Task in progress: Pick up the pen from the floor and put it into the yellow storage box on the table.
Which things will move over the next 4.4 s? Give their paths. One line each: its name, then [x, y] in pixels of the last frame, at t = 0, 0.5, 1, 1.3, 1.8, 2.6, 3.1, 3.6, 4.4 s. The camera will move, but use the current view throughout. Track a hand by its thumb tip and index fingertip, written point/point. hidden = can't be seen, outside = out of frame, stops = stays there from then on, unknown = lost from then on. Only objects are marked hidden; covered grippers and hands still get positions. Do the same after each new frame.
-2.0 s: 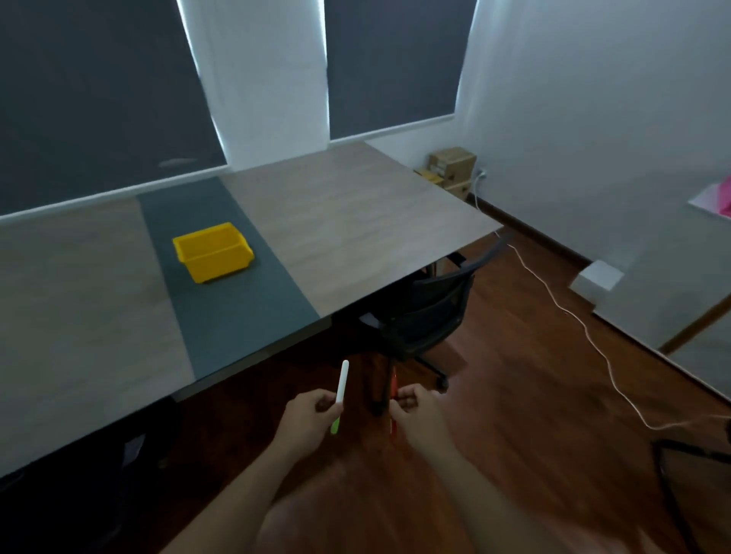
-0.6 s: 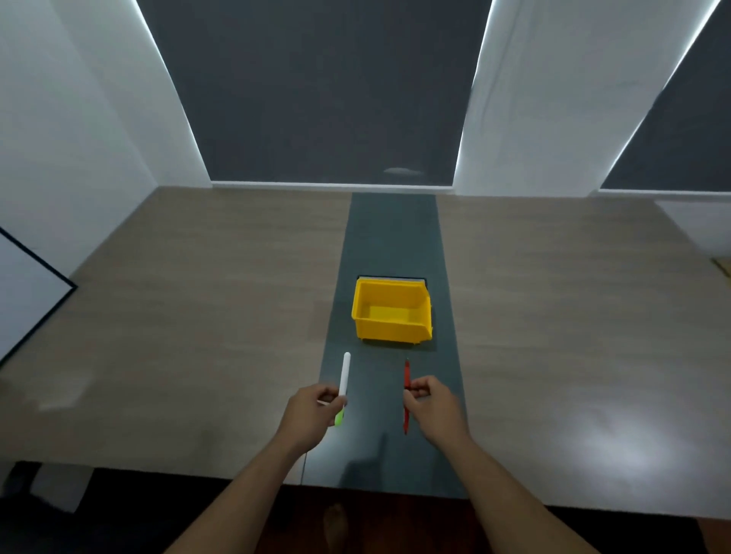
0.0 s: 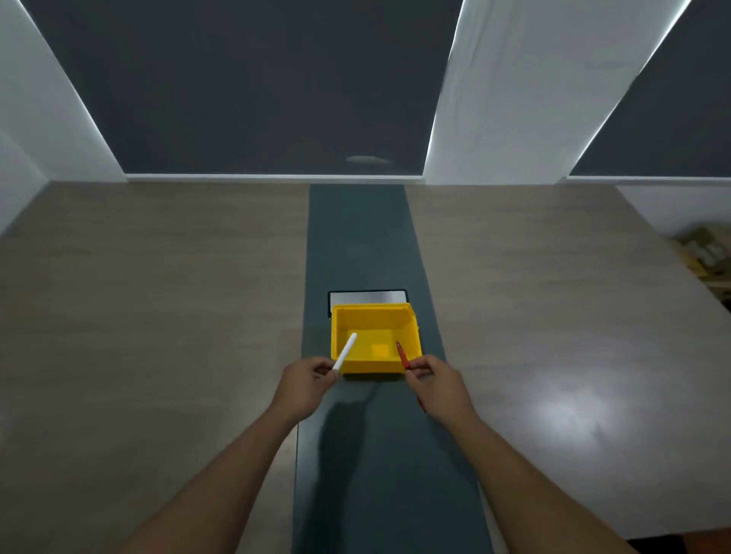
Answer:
white pen with green end: [339, 361] [357, 340] [368, 353] [373, 353] hidden hidden hidden hidden hidden
red pen: [409, 371] [408, 337] [389, 353] [391, 346] [380, 344] [380, 344] hidden hidden hidden
left hand: [337, 372]/[338, 369] [355, 336]/[359, 337] [364, 350]/[368, 347] [370, 337]/[373, 340] [377, 345]/[382, 345] [453, 417]/[462, 417] outside outside unknown
right hand: [407, 375]/[408, 370] [409, 335]/[407, 334] [398, 342]/[389, 342] [405, 331]/[400, 331] [430, 337]/[425, 332] [527, 464]/[522, 451] outside outside unknown

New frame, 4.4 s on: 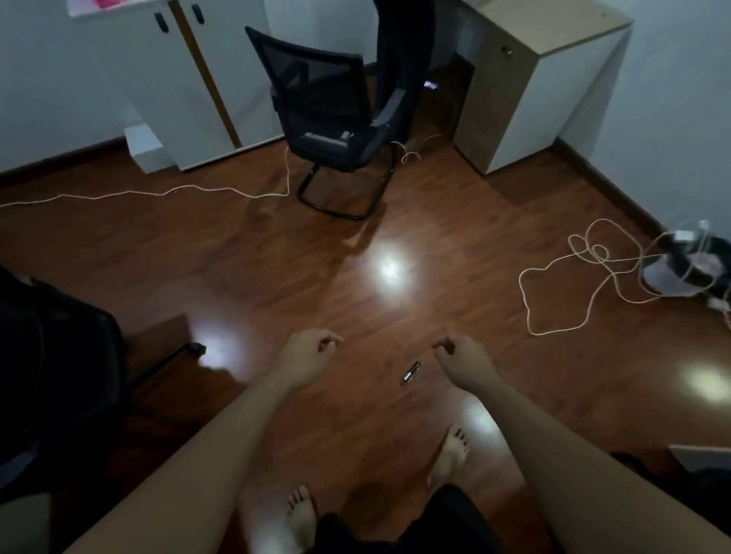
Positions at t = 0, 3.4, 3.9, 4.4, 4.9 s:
black marker with white label: [411, 372] [205, 405] [48, 534] outside outside
thin clear pen: hidden [270, 355] [105, 454] outside outside
left hand: [333, 343]/[340, 343] [210, 428]/[202, 437] [76, 551]/outside outside outside
right hand: [439, 350]/[433, 350] [272, 354]/[274, 350] [121, 444]/[125, 439] outside outside

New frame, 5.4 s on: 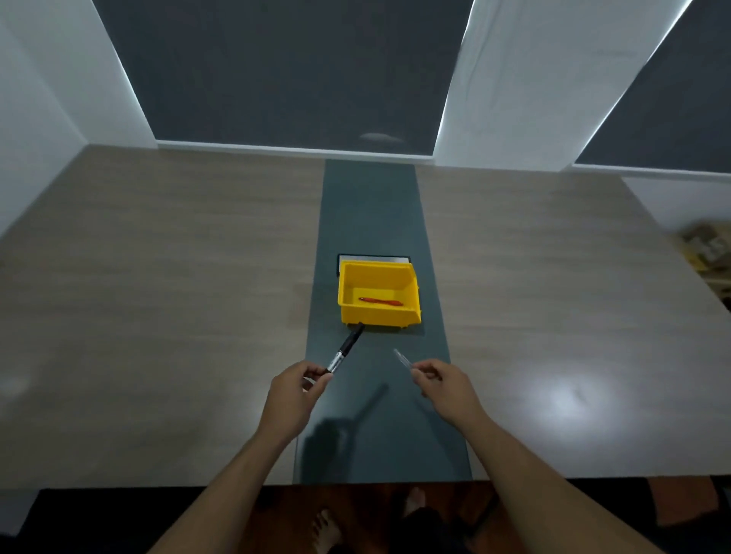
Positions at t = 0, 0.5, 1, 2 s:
black marker with white label: [340, 355] [357, 286] [380, 296] [382, 298]
thin clear pen: [413, 370] [421, 291] [391, 283] [381, 293]
left hand: [329, 375]/[326, 377] [344, 300]/[342, 302] [362, 288]/[360, 293] [352, 287]/[340, 289]
right hand: [414, 373]/[412, 374] [419, 297]/[414, 296] [398, 288]/[396, 289] [417, 294]/[422, 312]

